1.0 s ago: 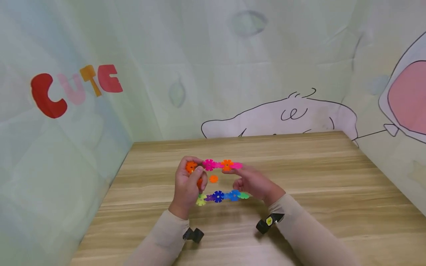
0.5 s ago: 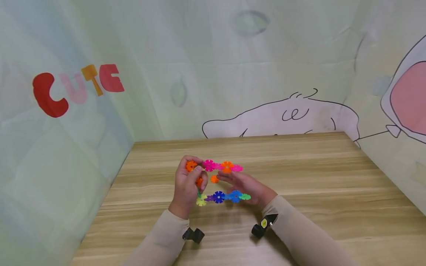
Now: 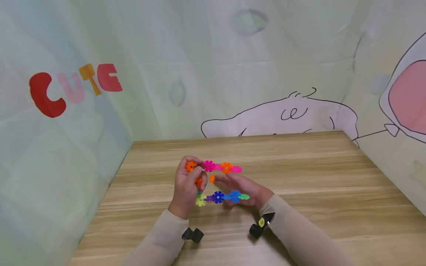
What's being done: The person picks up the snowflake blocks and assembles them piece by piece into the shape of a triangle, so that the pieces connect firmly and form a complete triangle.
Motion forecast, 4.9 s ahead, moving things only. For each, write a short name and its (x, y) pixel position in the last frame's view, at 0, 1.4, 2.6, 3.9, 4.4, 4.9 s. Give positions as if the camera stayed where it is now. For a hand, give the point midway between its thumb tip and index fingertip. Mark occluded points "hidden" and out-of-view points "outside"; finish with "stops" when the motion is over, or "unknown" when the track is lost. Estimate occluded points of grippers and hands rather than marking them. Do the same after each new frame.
multicolored snowflake block assembly: (209, 166) (206, 164) (205, 163) (195, 157) (200, 157) (221, 167)
orange snowflake block: (212, 179) (244, 185) (243, 162) (229, 147) (233, 145) (249, 143)
left hand: (194, 163) (191, 162) (189, 162) (180, 159) (184, 159) (209, 166)
right hand: (212, 174) (239, 186) (231, 161) (230, 156) (226, 158) (239, 145)

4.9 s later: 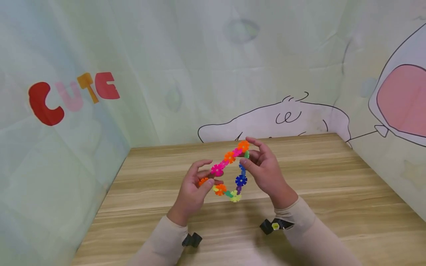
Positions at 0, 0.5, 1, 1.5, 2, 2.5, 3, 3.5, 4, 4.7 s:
multicolored snowflake block assembly: (217, 170) (223, 172) (227, 176) (227, 178) (228, 180) (229, 180) (227, 178) (229, 180) (215, 170) (217, 170)
orange snowflake block: (244, 146) (247, 145) (247, 148) (246, 148) (247, 149) (247, 148) (246, 147) (248, 150) (229, 139) (225, 141)
left hand: (205, 170) (213, 172) (217, 177) (218, 179) (220, 182) (220, 183) (219, 180) (221, 182) (208, 171) (211, 174)
right hand: (234, 149) (236, 148) (234, 150) (235, 151) (236, 150) (237, 150) (237, 149) (237, 151) (234, 153) (234, 175)

